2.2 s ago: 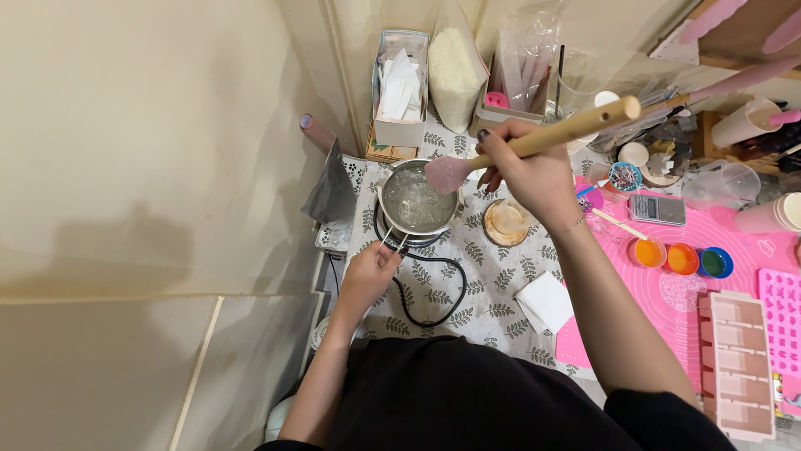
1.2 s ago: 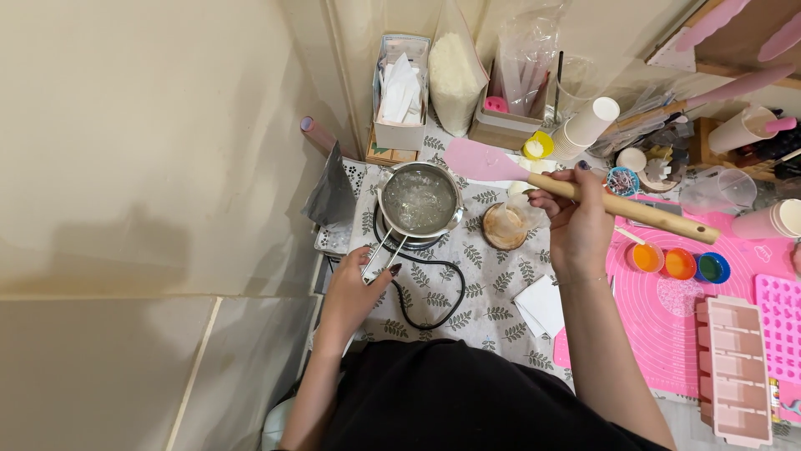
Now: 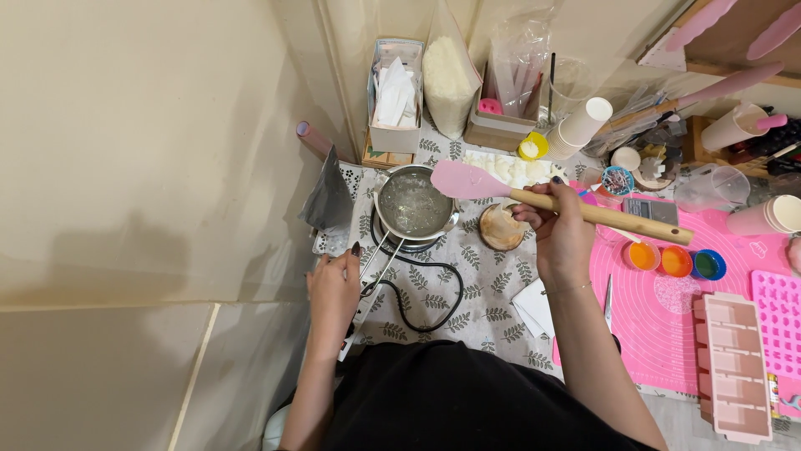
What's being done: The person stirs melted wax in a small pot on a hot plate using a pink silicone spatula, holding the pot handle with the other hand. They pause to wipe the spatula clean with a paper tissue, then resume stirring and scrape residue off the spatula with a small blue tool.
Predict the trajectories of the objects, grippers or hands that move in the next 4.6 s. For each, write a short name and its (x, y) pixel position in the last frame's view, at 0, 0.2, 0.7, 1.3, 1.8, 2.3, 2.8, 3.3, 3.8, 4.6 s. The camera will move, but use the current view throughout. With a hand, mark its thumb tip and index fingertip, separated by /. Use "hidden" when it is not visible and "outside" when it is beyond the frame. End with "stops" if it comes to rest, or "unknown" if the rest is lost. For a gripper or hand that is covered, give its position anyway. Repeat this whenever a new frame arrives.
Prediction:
pink silicone spatula with wooden handle: (546, 202) (545, 202) (545, 202) (540, 207) (473, 275) (415, 287) (418, 298) (418, 289) stops
small blue scraping tool with white tip: (588, 190) (588, 190) (588, 190) (588, 190) (588, 190) (569, 208) (596, 196) (469, 246) (462, 248) (464, 236)
left hand: (355, 256)/(356, 254) (360, 259)/(360, 250) (363, 261)/(363, 252) (369, 258)/(360, 246) (455, 260)/(478, 264) (417, 266)/(433, 272) (419, 287)/(434, 283) (421, 279)/(435, 277) stops
right hand: (559, 186)/(540, 190) (559, 186)/(540, 190) (558, 187)/(539, 191) (555, 194)/(534, 197) (489, 294)/(491, 270) (576, 195)/(576, 201) (601, 189)/(594, 201) (497, 261)/(478, 247) (483, 260)/(473, 251) (480, 258)/(467, 239)

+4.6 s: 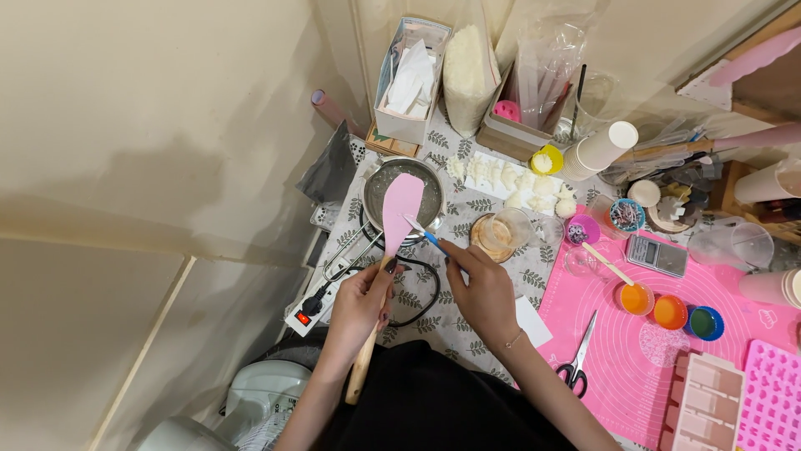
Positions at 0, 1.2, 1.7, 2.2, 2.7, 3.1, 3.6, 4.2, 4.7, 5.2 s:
small blue scraping tool with white tip: (429, 237) (438, 216) (442, 218) (428, 221) (441, 207) (424, 223) (446, 202) (441, 207) (445, 214) (456, 200)
left hand: (389, 271)/(404, 275) (394, 276)/(408, 280) (391, 274)/(406, 275) (397, 276)/(404, 284) (395, 284)/(398, 274) (396, 279)/(401, 273) (400, 278)/(400, 266) (399, 278)/(394, 265) (392, 277)/(385, 258) (389, 280)/(383, 258)
right hand: (451, 262)/(442, 241) (458, 232)/(448, 217) (462, 232)/(450, 218) (448, 240)/(435, 222) (456, 223)/(448, 210) (444, 236)/(435, 219) (455, 219)/(450, 204) (457, 226)/(448, 211) (466, 233)/(454, 216) (475, 216)/(465, 201)

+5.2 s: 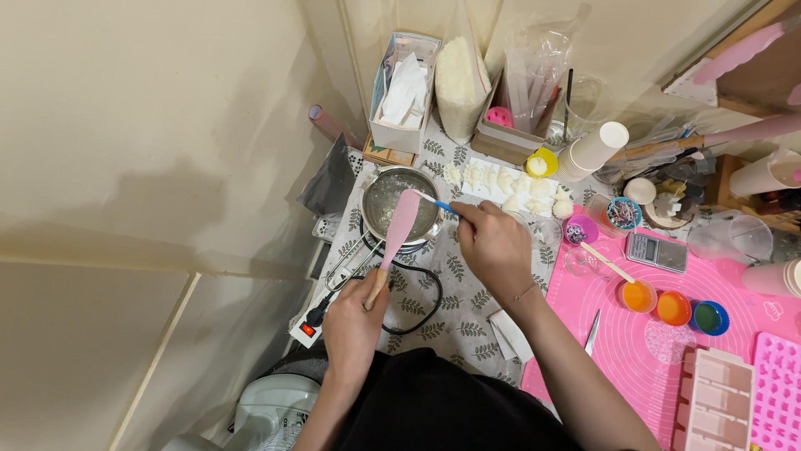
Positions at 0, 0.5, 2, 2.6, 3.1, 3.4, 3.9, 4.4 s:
small blue scraping tool with white tip: (444, 207) (432, 223) (436, 209) (417, 233) (426, 207) (415, 221) (417, 208) (419, 210)
right hand: (465, 221)/(454, 207) (459, 241)/(447, 225) (461, 225)/(447, 210) (441, 246)/(429, 233) (448, 222)/(437, 208) (442, 233)/(430, 218) (438, 225)/(427, 210) (442, 224)/(431, 211)

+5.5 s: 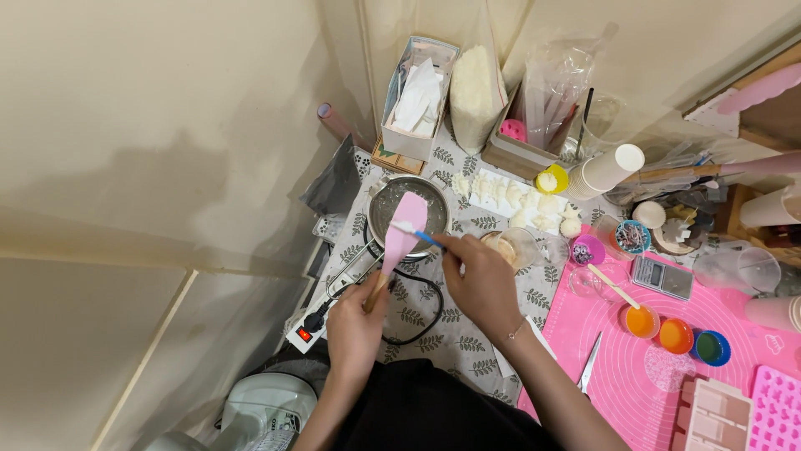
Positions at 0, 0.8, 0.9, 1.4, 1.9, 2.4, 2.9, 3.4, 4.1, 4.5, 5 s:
pink silicone spatula with wooden handle: (377, 289) (374, 290) (374, 291) (374, 296) (374, 297) (372, 303) (371, 306) (372, 306) (376, 311) (383, 303) (376, 303)
small blue scraping tool with white tip: (423, 237) (433, 236) (436, 233) (447, 225) (434, 235) (442, 224) (440, 207) (441, 221) (433, 218) (438, 215) (439, 227)
left hand: (384, 290)/(376, 271) (380, 294)/(370, 275) (380, 295)/(370, 275) (378, 289)/(385, 282) (370, 283)/(397, 285) (369, 288)/(392, 293) (371, 292)/(394, 296) stops
right hand: (448, 252)/(436, 236) (453, 247)/(443, 232) (452, 244)/(443, 230) (467, 238)/(455, 225) (452, 247)/(444, 233) (458, 233)/(448, 221) (463, 217)/(452, 210) (458, 228)/(447, 220) (453, 226)/(442, 218) (459, 224)/(447, 221) (461, 236)/(447, 233)

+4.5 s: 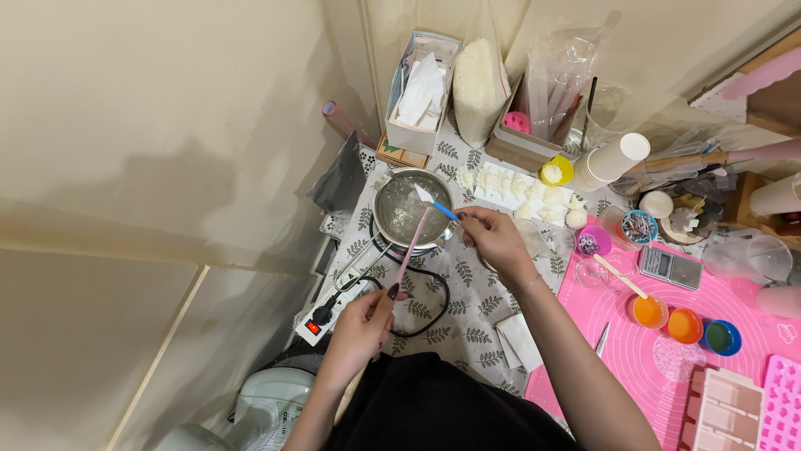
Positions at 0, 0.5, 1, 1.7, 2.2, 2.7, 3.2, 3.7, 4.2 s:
pink silicone spatula with wooden handle: (389, 298) (383, 299) (380, 296) (374, 288) (369, 293) (364, 290) (372, 294) stops
small blue scraping tool with white tip: (444, 210) (446, 222) (455, 218) (457, 226) (457, 220) (446, 235) (452, 239) (449, 243) (447, 231)
left hand: (391, 297)/(407, 302) (388, 288)/(403, 297) (385, 289)/(401, 294) (382, 286)/(389, 284) (380, 292)/(373, 281) (375, 288)/(368, 278) (381, 291)/(380, 283) (381, 290)/(385, 283) (382, 289)/(376, 277)
right hand: (465, 219)/(453, 217) (468, 232)/(454, 228) (474, 235)/(463, 223) (472, 242)/(467, 227) (470, 236)/(467, 220) (462, 247)/(456, 233) (464, 253)/(459, 238) (463, 254)/(457, 240) (462, 243)/(455, 231)

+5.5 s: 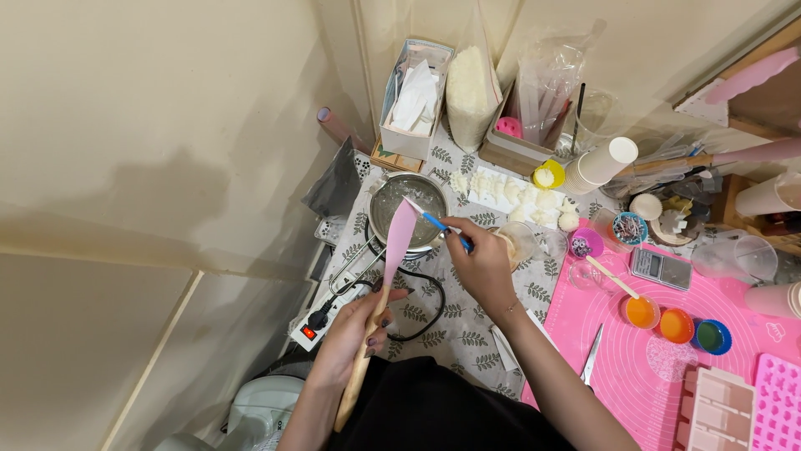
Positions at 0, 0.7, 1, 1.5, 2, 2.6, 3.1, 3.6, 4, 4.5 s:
pink silicone spatula with wooden handle: (379, 306) (378, 304) (374, 308) (374, 307) (372, 307) (366, 310) (378, 306) (367, 299) (357, 305) (327, 296)
small blue scraping tool with white tip: (436, 222) (425, 231) (429, 219) (432, 219) (429, 234) (442, 220) (442, 227) (457, 225) (439, 247) (453, 228)
left hand: (378, 296)/(404, 294) (373, 293)/(402, 294) (371, 295)/(399, 295) (375, 297)/(398, 296) (369, 295)/(397, 296) (365, 296)/(392, 298) (380, 291)/(403, 298) (380, 291)/(386, 296) (375, 291)/(372, 283) (343, 287)/(334, 276)
right hand: (451, 235)/(444, 222) (439, 243)/(433, 230) (444, 230)/(438, 218) (449, 229)/(442, 217) (446, 246)/(440, 231) (461, 231)/(452, 223) (459, 233)/(446, 236) (476, 239)/(464, 233) (455, 256)/(449, 243) (465, 238)/(460, 228)

